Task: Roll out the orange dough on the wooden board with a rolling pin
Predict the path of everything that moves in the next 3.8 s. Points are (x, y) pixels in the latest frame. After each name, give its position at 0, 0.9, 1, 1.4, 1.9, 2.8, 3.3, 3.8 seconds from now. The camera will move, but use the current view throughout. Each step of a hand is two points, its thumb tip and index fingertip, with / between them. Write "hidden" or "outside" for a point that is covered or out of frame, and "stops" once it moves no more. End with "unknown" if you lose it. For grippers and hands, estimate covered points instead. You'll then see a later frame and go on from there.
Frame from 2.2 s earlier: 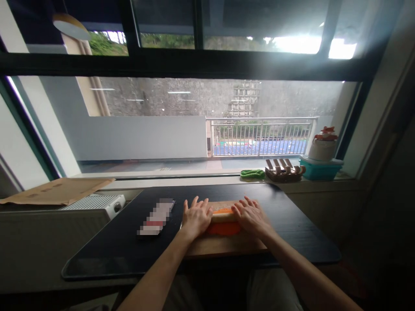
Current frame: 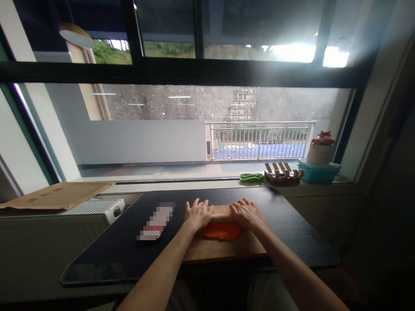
wooden rolling pin: (222, 218) (223, 225) (221, 221) (222, 224) (221, 223) (221, 220) (222, 226) (222, 224)
left hand: (212, 210)/(208, 203) (212, 218)/(209, 210) (212, 212)/(209, 206) (212, 218)/(208, 209) (212, 215)/(209, 207) (212, 212)/(209, 206) (211, 223)/(208, 213) (210, 221)/(208, 210)
right hand: (232, 208)/(232, 210) (233, 219)/(233, 214) (232, 212)/(232, 212) (233, 219)/(233, 213) (232, 215)/(232, 212) (231, 213)/(232, 211) (234, 226)/(234, 214) (233, 223)/(233, 214)

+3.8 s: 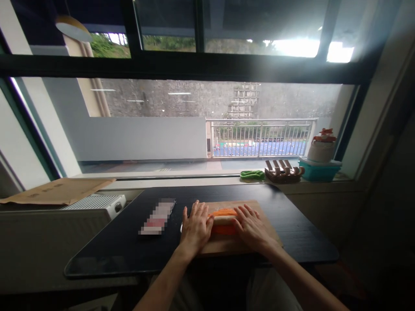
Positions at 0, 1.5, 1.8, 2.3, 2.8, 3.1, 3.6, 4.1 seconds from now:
left hand: (211, 217)/(209, 207) (208, 219)/(207, 208) (211, 203)/(208, 199) (209, 211)/(207, 204) (207, 225)/(206, 211) (211, 206)/(209, 199) (210, 213)/(209, 202) (205, 229)/(207, 209)
right hand: (233, 219)/(233, 210) (234, 221)/(235, 210) (231, 204)/(233, 206) (232, 212)/(234, 206) (235, 227)/(236, 212) (231, 206)/(233, 204) (234, 213)/(234, 205) (236, 234)/(237, 210)

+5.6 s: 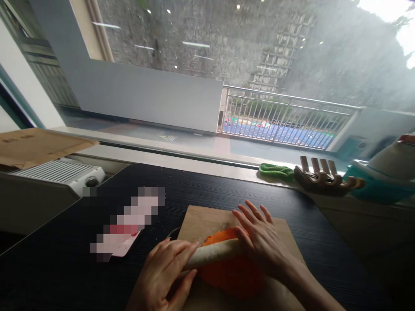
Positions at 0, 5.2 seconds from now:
wooden rolling pin: (215, 252) (208, 248)
left hand: (188, 269)/(197, 246) (166, 265)/(154, 237)
right hand: (235, 229)/(232, 213) (233, 195)/(227, 191)

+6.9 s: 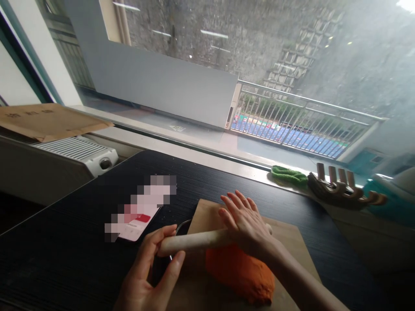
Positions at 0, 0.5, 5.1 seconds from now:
wooden rolling pin: (216, 238) (216, 236) (216, 277)
left hand: (180, 251)/(173, 229) (163, 246)/(165, 228) unknown
right hand: (223, 214)/(222, 201) (220, 212)/(220, 200) (208, 244)/(209, 217)

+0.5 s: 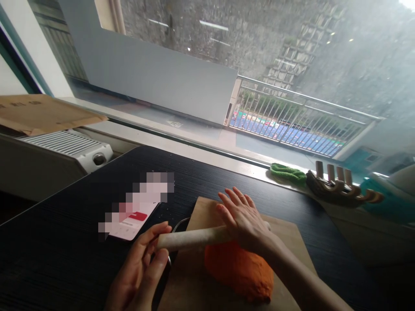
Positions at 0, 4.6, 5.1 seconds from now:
wooden rolling pin: (215, 235) (215, 277) (213, 277)
right hand: (219, 211)/(218, 198) (206, 244)/(207, 216) (207, 244)/(209, 215)

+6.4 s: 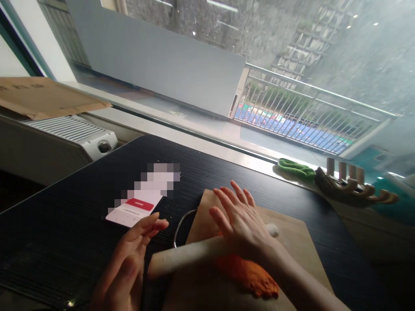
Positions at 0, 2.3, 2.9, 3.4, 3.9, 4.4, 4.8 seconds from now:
wooden rolling pin: (215, 248) (218, 257) (222, 259) stops
left hand: (126, 251)/(148, 224) (139, 233)/(151, 201) (163, 169)/(168, 151) (137, 193)/(143, 167) (136, 223)/(143, 192) (116, 233)/(122, 199) (121, 238)/(128, 203)
right hand: (212, 210)/(213, 192) (212, 236)/(212, 207) (212, 232)/(212, 205) stops

